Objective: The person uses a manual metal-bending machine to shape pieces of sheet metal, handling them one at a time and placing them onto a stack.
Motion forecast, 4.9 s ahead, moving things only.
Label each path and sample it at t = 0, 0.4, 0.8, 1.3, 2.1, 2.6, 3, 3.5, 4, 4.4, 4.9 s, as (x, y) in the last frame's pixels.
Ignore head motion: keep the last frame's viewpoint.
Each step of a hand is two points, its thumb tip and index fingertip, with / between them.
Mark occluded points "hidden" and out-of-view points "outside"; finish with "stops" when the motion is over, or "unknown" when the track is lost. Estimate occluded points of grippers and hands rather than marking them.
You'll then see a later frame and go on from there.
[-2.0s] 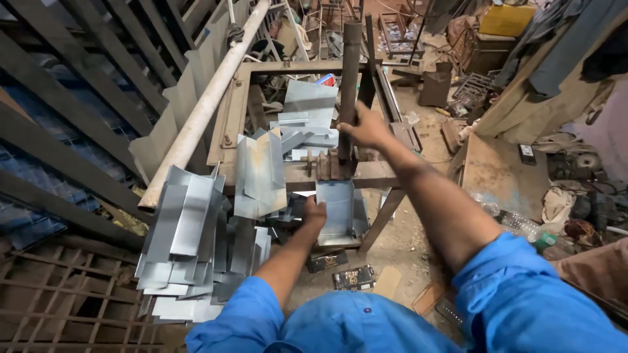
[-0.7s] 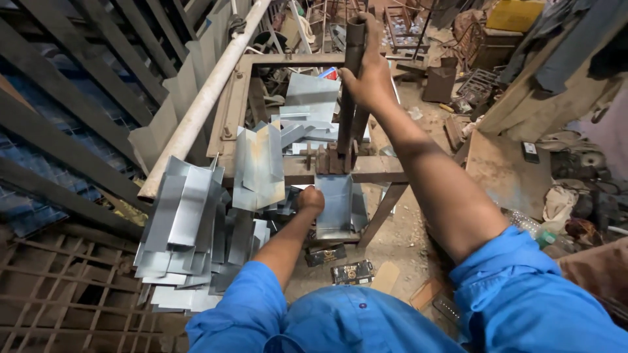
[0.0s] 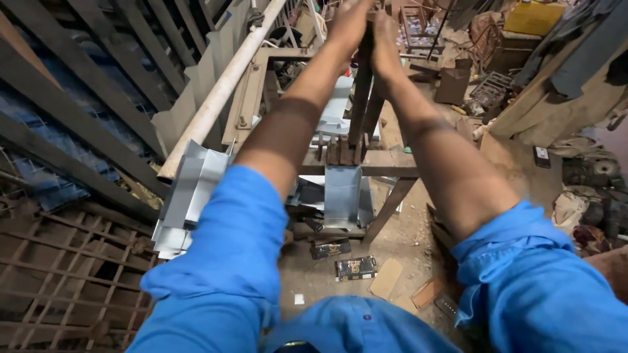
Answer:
rusty pipe lever: (362, 83) (366, 92) (368, 99) (368, 116) (365, 126) (367, 143) (369, 162) (369, 172) (369, 160) (367, 156) (370, 130)
left hand: outside (377, 20)/(392, 29) (380, 27)/(392, 38) (380, 50)/(392, 67) (375, 63)/(388, 81) (377, 86)/(391, 104) (375, 126)/(388, 139) (377, 153)/(388, 156) (383, 143)/(393, 148) (399, 167)/(384, 158) (406, 96)/(393, 109)
right hand: (382, 19)/(370, 17) (391, 29)/(369, 34) (394, 44)/(378, 45) (394, 71)/(375, 59) (390, 85)/(370, 76) (390, 106)/(371, 100) (385, 143)/(368, 135) (383, 167)/(371, 147) (387, 163)/(373, 150) (337, 243)/(334, 216) (344, 234)/(336, 223)

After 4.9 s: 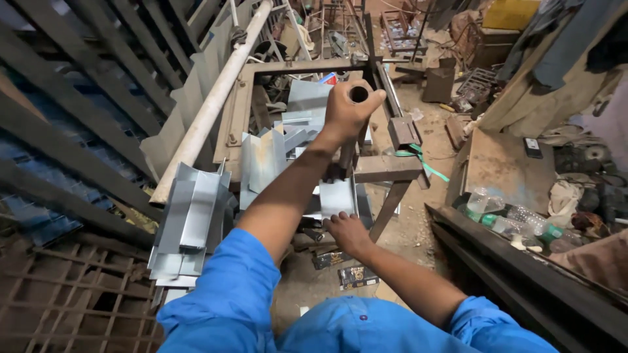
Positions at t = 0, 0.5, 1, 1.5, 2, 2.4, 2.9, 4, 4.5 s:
rusty pipe lever: (351, 129) (354, 161) (358, 164) (347, 177) (348, 156) (353, 110) (351, 100) (354, 124) (353, 193)
bent sheet metal piece: (338, 198) (341, 202) (328, 218) (328, 218) (328, 218) (341, 201) (343, 193) (375, 212) (398, 212)
left hand: (382, 93)/(371, 107) (384, 158)/(372, 157) (356, 137)/(374, 158) (349, 160)/(364, 158) (371, 134)/(370, 147) (370, 41)/(372, 66) (358, 28)/(364, 46) (365, 63)/(369, 90) (376, 216)/(371, 217)
right hand: (338, 234)/(329, 225) (336, 230)/(327, 220) (395, 144)/(375, 125) (355, 161)/(336, 164) (376, 172)/(379, 159) (335, 227)/(332, 214) (336, 217)/(333, 208) (375, 262)/(380, 251) (394, 266)/(392, 260)

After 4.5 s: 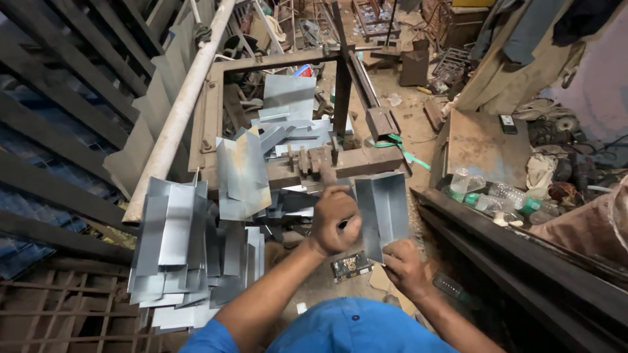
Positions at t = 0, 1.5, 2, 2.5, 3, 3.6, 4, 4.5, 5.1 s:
rusty pipe lever: (334, 196) (335, 204) (335, 208) (326, 206) (328, 203) (335, 215) stops
rust-stained bent sheet metal piece: (242, 175) (242, 175) (242, 175) (230, 182) (239, 178) (242, 161) (301, 145) (285, 172) (267, 204)
left hand: (359, 219)/(354, 219) (351, 241)/(346, 211) (267, 214)/(258, 200) (256, 165)/(239, 164) (252, 161)/(242, 163) (246, 139)/(251, 143) (294, 131)/(301, 145) (273, 140)/(291, 146) (271, 199)/(257, 196)
right hand: (383, 263)/(381, 257) (394, 209)/(396, 196) (335, 234)/(317, 192) (320, 233)/(323, 218) (320, 229)/(327, 217) (339, 245)/(323, 216) (316, 142)/(304, 138) (321, 148)/(304, 149) (341, 233)/(327, 206)

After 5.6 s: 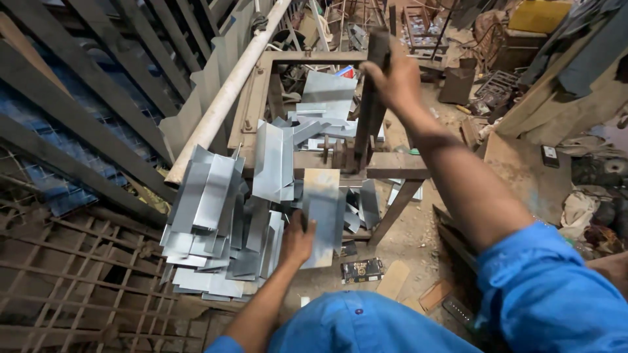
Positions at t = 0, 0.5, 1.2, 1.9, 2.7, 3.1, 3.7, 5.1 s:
rusty pipe lever: (370, 96) (365, 85) (365, 83) (367, 78) (365, 69) stops
rust-stained bent sheet metal piece: (322, 216) (337, 230) (344, 221) (348, 217) (348, 215) (351, 213) (349, 218) (350, 206)
left hand: (314, 221)/(301, 210) (323, 231)/(312, 220) (331, 214)/(328, 215) (336, 206)/(330, 209) (335, 206)/(331, 208) (338, 206)/(333, 208) (338, 210)/(333, 209) (339, 189)/(336, 189)
right hand: (362, 66)/(380, 43) (358, 53)/(379, 34) (358, 49)/(378, 29) (359, 44)/(377, 26) (355, 98)/(379, 47) (354, 98)/(375, 48) (357, 99)/(375, 50) (355, 101)/(374, 55)

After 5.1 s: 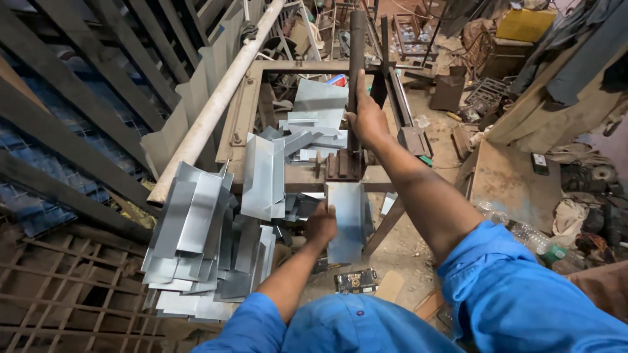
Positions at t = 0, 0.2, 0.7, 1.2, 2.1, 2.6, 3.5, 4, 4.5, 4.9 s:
rusty pipe lever: (355, 85) (355, 83) (358, 87) (358, 94) (359, 95) (360, 97) (359, 100) (362, 113) (366, 152) (371, 172)
rust-stained bent sheet metal piece: (344, 222) (343, 218) (342, 214) (344, 216) (340, 216) (340, 217) (354, 275) stops
left hand: (333, 204)/(330, 203) (331, 203)/(327, 205) (330, 201)/(324, 200) (330, 201)/(326, 198) (330, 200)/(326, 198) (329, 202)/(325, 199) (328, 192)/(323, 193) (393, 34)/(391, 43) (396, 111)/(404, 108) (393, 144)/(404, 142)
right hand: (348, 115)/(367, 68) (348, 115)/(367, 68) (348, 121)/(365, 87) (348, 128)/(374, 82) (349, 129)/(369, 95) (354, 80)/(371, 56) (376, 25)/(362, 48) (389, 45)/(369, 48) (375, 119)/(376, 108) (365, 149)/(377, 139)

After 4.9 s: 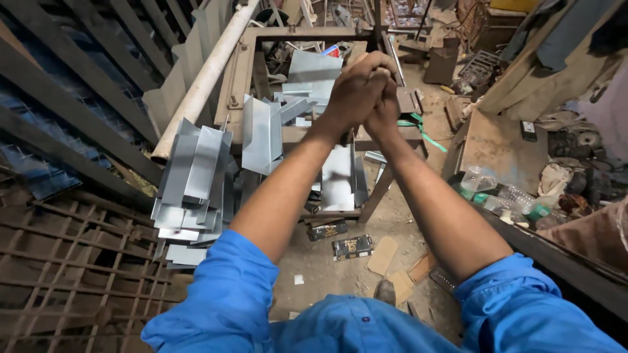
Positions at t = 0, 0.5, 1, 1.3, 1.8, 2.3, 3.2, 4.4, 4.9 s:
rusty pipe lever: (363, 110) (365, 141) (365, 144) (364, 143) (366, 141) (364, 140) (363, 137) (355, 68) (354, 44)
rust-stained bent sheet metal piece: (338, 178) (338, 178) (338, 178) (338, 178) (338, 178) (338, 178) (338, 178) (338, 178) (343, 159)
left hand: (382, 72)/(392, 72) (380, 142)/(381, 137) (382, 145)/(383, 138) (379, 143)/(381, 138) (380, 141)/(382, 137) (380, 139)/(382, 136) (379, 135)/(381, 134) (318, 173)/(323, 137) (334, 156)/(326, 145)
right hand: (357, 92)/(369, 84) (353, 150)/(356, 135) (354, 152)/(358, 134) (354, 154)/(358, 134) (353, 153)/(358, 129) (355, 155)/(357, 137) (357, 157)/(358, 156) (351, 16)/(353, 25) outside

